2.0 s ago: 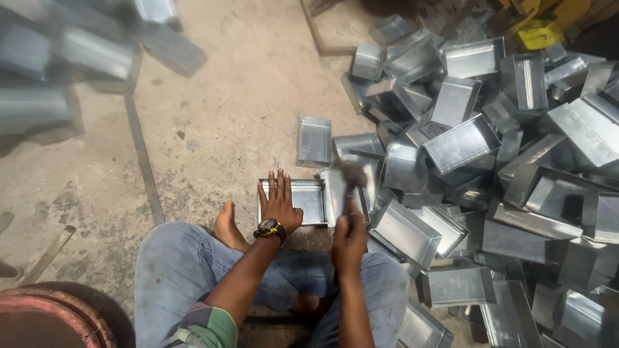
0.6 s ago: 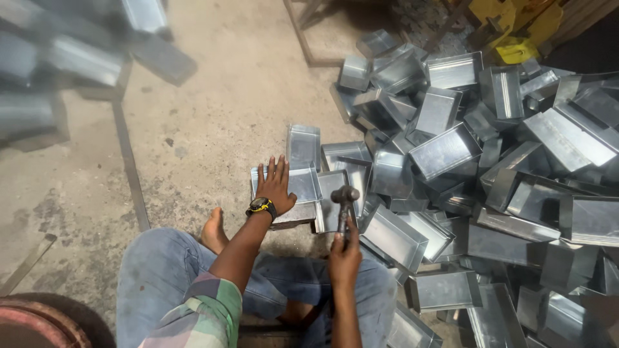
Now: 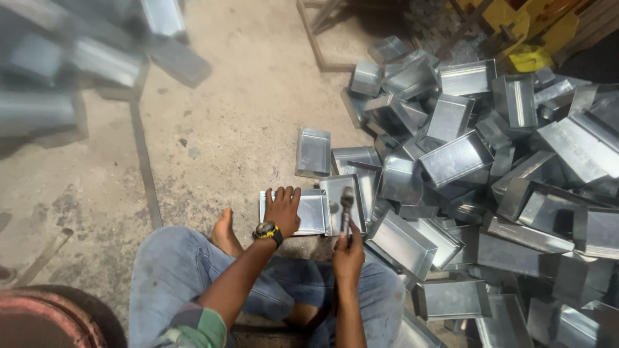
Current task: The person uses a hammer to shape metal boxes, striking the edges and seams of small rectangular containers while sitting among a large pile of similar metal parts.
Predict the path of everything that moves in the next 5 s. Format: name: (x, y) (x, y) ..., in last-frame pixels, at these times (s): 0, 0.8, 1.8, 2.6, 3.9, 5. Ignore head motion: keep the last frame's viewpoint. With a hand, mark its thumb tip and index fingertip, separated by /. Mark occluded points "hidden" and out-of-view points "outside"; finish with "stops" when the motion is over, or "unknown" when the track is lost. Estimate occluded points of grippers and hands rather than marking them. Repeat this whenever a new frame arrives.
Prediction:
ball-peen hammer: (346, 210) (369, 227) (372, 240) (365, 206) (450, 249) (383, 235)
rectangular sheet-metal box: (294, 212) (291, 208) (310, 207) (298, 204) (283, 205) (287, 207)
left hand: (292, 212)/(295, 186) (298, 212)/(292, 198) (277, 215)/(270, 201) (303, 193)/(306, 186) (290, 209)/(289, 198) (290, 203)/(291, 196)
right hand: (340, 230)/(350, 219) (362, 247)/(360, 232) (346, 250)/(346, 234) (355, 229)/(370, 206) (408, 272)/(444, 256) (363, 262)/(386, 240)

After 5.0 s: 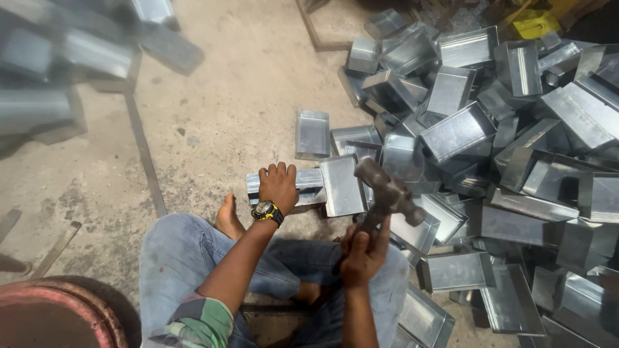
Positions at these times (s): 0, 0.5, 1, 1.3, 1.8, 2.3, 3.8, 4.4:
ball-peen hammer: (380, 209) (392, 210) (323, 196) (280, 196) (291, 178) (278, 198) (361, 205) (367, 207)
rectangular sheet-metal box: (285, 187) (284, 189) (295, 187) (298, 182) (298, 184) (300, 182) hidden hidden
left hand: (288, 182)/(289, 175) (258, 195)/(245, 175) (265, 195)/(256, 177) (264, 197)/(257, 177) (267, 198)/(259, 178) (265, 198)/(258, 177) (251, 160)/(249, 157) (318, 164)/(318, 161)
right hand: (361, 235)/(384, 213) (374, 236)/(400, 214) (313, 219)/(328, 198) (291, 222)/(298, 198) (285, 205)/(288, 192) (283, 222)/(288, 197) (348, 226)/(365, 212) (353, 226)/(371, 217)

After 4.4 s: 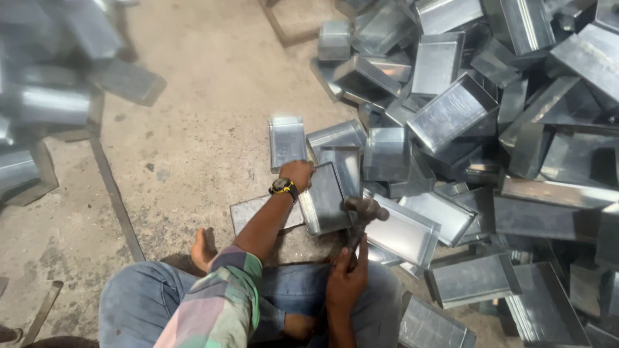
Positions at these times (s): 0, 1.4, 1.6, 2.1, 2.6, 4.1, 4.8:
ball-peen hammer: (359, 225) (337, 210) (352, 206) (334, 210) (339, 205) (345, 199) (345, 221)
rectangular sheet-metal box: (324, 198) (266, 193) (266, 209) (265, 225) (269, 205) (269, 218) (263, 216)
left hand: (309, 175)/(309, 171) (274, 201)/(255, 165) (271, 222)/(255, 182) (269, 230)/(254, 193) (285, 215)/(273, 194) (278, 210)/(274, 186) (275, 211)/(270, 197)
right hand: (344, 250)/(365, 235) (334, 237)/(342, 215) (343, 249)/(359, 223) (332, 233)/(339, 213) (338, 236)/(348, 216) (342, 232)/(351, 215) (334, 257)/(346, 233)

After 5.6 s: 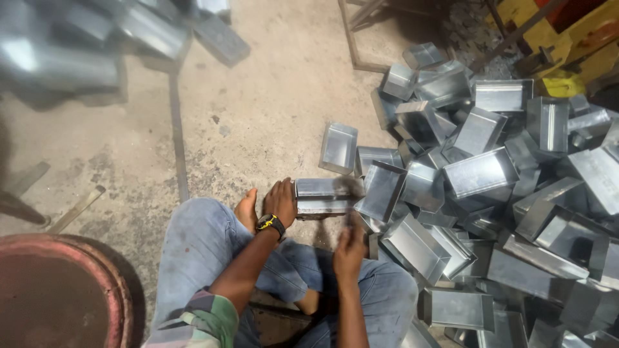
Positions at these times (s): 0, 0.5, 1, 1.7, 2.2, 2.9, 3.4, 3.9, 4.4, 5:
ball-peen hammer: (349, 203) (336, 207) (380, 211) (388, 198) (377, 198) (418, 215) (411, 218) (346, 205) (442, 229) (383, 225)
rectangular sheet-metal box: (324, 195) (333, 201) (331, 191) (331, 195) (331, 191) (330, 193) (331, 190) (298, 209) (323, 198) (322, 198)
left hand: (297, 201)/(289, 180) (296, 200)/(293, 178) (299, 184)/(301, 166) (329, 175)/(330, 173) (330, 176)/(331, 173) (305, 191)/(306, 180) (305, 193)/(303, 176) (285, 197)/(278, 200) (296, 197)/(301, 178) (293, 199)/(300, 179)
right hand: (352, 225)/(363, 216) (331, 234)/(342, 215) (366, 242)/(381, 226) (390, 226)/(397, 203) (378, 233)/(384, 211) (405, 247)/(426, 223) (396, 248)/(420, 228) (347, 227)/(358, 209) (414, 259)/(445, 242) (374, 251)/(389, 231)

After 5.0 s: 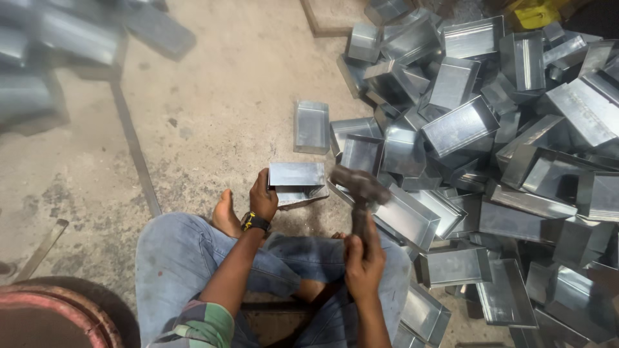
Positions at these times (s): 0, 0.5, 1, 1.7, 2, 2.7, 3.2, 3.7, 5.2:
ball-peen hammer: (360, 203) (369, 199) (347, 184) (426, 184) (371, 181) (361, 185) (461, 192) (349, 173) (331, 195)
rectangular sheet-metal box: (297, 181) (300, 182) (305, 183) (286, 179) (284, 182) (287, 178) (315, 178) (317, 178) (300, 182)
left hand: (267, 188)/(269, 166) (270, 188)/(270, 167) (275, 193)/(275, 170) (286, 186)/(286, 167) (288, 186)/(285, 171) (285, 173)/(287, 167) (285, 193)/(281, 180) (290, 195)/(282, 180) (274, 195)/(264, 177)
right hand: (355, 232)/(368, 208) (361, 231)/(377, 199) (350, 220)/(358, 196) (408, 225)/(432, 199) (363, 200)/(373, 184) (357, 222)/(371, 199) (396, 246)/(432, 221) (349, 217)/(361, 185) (317, 233)/(342, 203)

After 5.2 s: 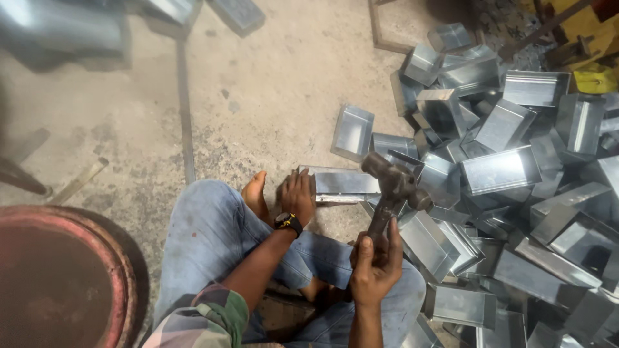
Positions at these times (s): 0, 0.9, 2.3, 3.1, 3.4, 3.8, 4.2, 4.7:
ball-peen hammer: (388, 203) (343, 187) (403, 215) (410, 204) (457, 196) (362, 177) (373, 191) (408, 207)
rectangular sheet-metal box: (340, 185) (350, 185) (325, 179) (347, 175) (342, 180) (339, 181) (341, 179) (350, 177)
left hand: (312, 189)/(308, 170) (311, 187)/(308, 168) (340, 179)/(344, 174) (321, 181)/(318, 155) (315, 183)/(315, 166) (323, 186)/(321, 166) (320, 182)/(319, 165) (321, 177)/(328, 163)
right hand: (365, 236)/(396, 214) (336, 219)/(348, 196) (385, 242)/(401, 231) (390, 245)/(412, 226) (416, 238)/(454, 218) (363, 217)/(373, 193) (358, 233)/(374, 215) (390, 243)/(411, 224)

